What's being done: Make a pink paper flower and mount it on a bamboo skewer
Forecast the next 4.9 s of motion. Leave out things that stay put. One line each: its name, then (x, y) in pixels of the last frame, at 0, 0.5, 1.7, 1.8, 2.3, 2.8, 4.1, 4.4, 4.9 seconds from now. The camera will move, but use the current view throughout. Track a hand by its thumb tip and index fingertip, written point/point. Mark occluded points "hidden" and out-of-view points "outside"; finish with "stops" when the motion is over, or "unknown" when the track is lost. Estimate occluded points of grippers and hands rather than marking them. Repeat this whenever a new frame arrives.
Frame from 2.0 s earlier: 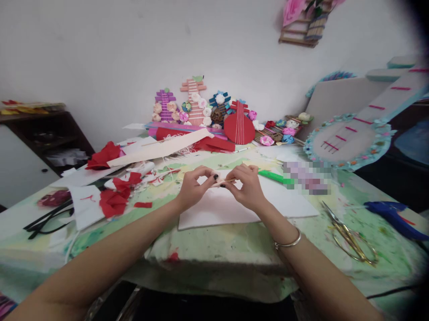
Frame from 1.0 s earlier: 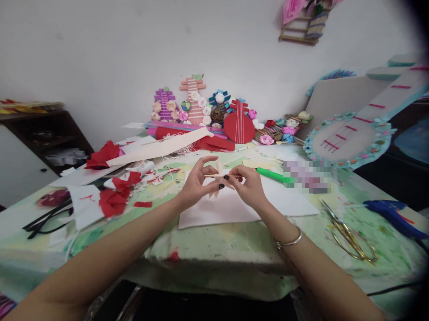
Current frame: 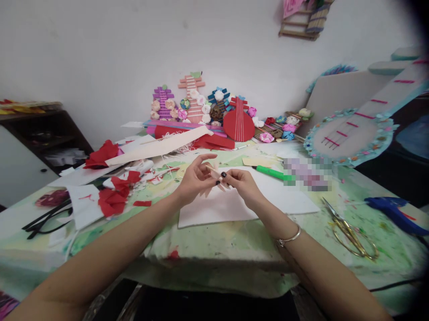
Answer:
short bamboo stick: (218, 174) (217, 172) (218, 175) (218, 175) (218, 177) (217, 177) (220, 187) stops
left hand: (221, 180)/(216, 156) (222, 181)/(219, 158) (219, 178)/(214, 176) (218, 178)/(214, 176) (222, 182)/(214, 178) (222, 182)/(213, 179) (225, 192)/(218, 190) stops
right hand: (221, 174)/(226, 184) (222, 175)/(226, 180) (224, 177)/(227, 182) (224, 178)/(227, 182) (222, 180)/(227, 182) (221, 180)/(226, 183) (223, 185)/(228, 185) stops

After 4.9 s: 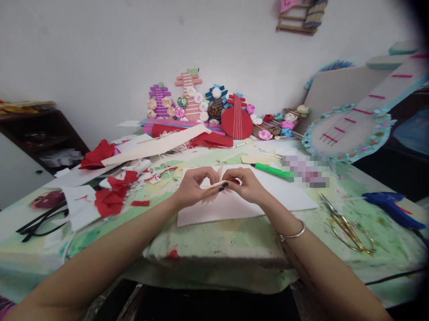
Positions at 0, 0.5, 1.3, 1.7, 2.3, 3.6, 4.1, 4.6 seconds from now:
short bamboo stick: (218, 185) (217, 183) (215, 180) (214, 176) (220, 169) (222, 171) (220, 168) (216, 168)
left hand: (223, 190)/(214, 189) (224, 189)/(214, 188) (223, 182)/(215, 188) (224, 181)/(216, 187) (220, 178)/(214, 183) (221, 178)/(220, 176) (217, 173)/(218, 173) (216, 174)/(218, 171)
right hand: (222, 184)/(226, 189) (222, 181)/(225, 188) (224, 177)/(228, 191) (222, 174)/(226, 191) (227, 169)/(229, 186) (226, 178)/(226, 182) (222, 174)/(222, 174) (226, 173)/(219, 172)

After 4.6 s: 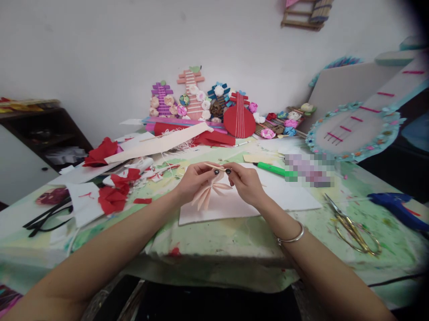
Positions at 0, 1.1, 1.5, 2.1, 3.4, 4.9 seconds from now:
short bamboo stick: (219, 167) (216, 166) (211, 169) (211, 169) (217, 171) (234, 165)
right hand: (228, 171)/(221, 170) (231, 172)/(222, 169) (226, 173)/(218, 171) (225, 174)/(223, 170) (224, 172)/(230, 180) (237, 160)/(235, 178)

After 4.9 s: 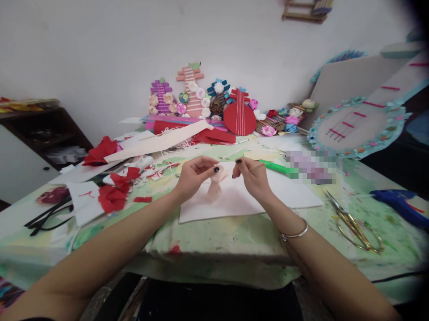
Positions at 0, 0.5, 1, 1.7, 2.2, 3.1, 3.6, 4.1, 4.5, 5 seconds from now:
short bamboo stick: (235, 162) (221, 168) (222, 168) (217, 168) (218, 169) (220, 167) (220, 167) (220, 167) (219, 167) (221, 172)
left hand: (220, 169)/(219, 164) (219, 171)/(221, 162) (219, 168)/(222, 166) (221, 172)/(220, 168) (223, 174)/(221, 172) (220, 172)/(223, 172) (222, 169)/(222, 172) (221, 169)/(222, 170) (221, 170)/(223, 169) (225, 175)/(227, 170)
right hand: (237, 158)/(235, 175) (227, 166)/(230, 180) (226, 169)/(228, 179) (226, 169)/(229, 180) (224, 168)/(236, 182) (225, 166)/(237, 181) (224, 166)/(235, 181) (224, 166)/(231, 182) (224, 168)/(228, 179) (224, 172)/(231, 176)

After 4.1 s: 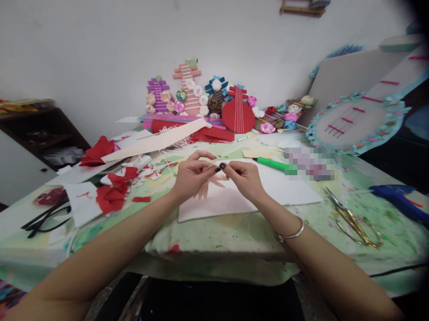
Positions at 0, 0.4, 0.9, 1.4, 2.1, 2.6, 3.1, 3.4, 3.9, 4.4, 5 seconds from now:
pale pink paper flower: (210, 182) (210, 181) (212, 181) (213, 181) (213, 185) (214, 185) (215, 185) (216, 185) (218, 182) (220, 169) (220, 180)
short bamboo stick: (219, 166) (217, 166) (220, 171) (220, 171) (221, 172) (216, 169) (235, 160) (235, 160) (235, 161) (229, 163) (224, 174)
left hand: (219, 167)/(220, 169) (219, 168)/(221, 168) (223, 174)/(225, 168) (219, 172)/(225, 167) (220, 176)/(225, 168) (221, 175)/(224, 170) (217, 169)/(219, 170) (218, 168)/(218, 169) (218, 169)/(219, 168) (220, 176)/(222, 173) (219, 176)/(223, 172)
right hand: (222, 164)/(229, 180) (222, 167)/(226, 177) (222, 170)/(229, 174) (223, 169)/(231, 177) (224, 171)/(228, 174) (225, 169)/(230, 179) (221, 171)/(225, 171) (222, 170)/(225, 173) (219, 171)/(224, 173) (224, 170)/(222, 171) (223, 173)/(221, 174)

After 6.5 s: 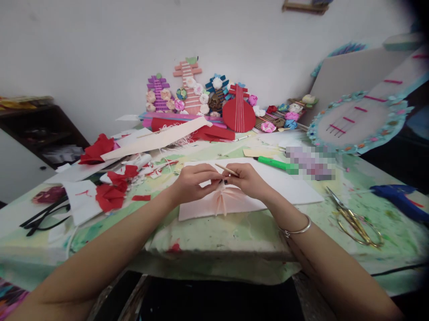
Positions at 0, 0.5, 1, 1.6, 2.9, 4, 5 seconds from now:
pale pink paper flower: (225, 193) (224, 194) (223, 192) (219, 177) (218, 183) (219, 180) (222, 184)
short bamboo stick: (227, 169) (226, 170) (226, 174) (235, 178) (228, 174) (229, 159) (234, 162)
left hand: (219, 183)/(226, 181) (219, 183)/(224, 182) (218, 178)/(222, 179) (222, 179)/(221, 174) (221, 172)/(221, 172) (216, 164)/(215, 164) (223, 170)/(224, 164)
right hand: (225, 179)/(223, 182) (221, 182)/(221, 184) (223, 177)/(223, 181) (228, 170)/(225, 172) (223, 176)/(222, 180) (233, 162)/(224, 168) (226, 168)/(224, 168)

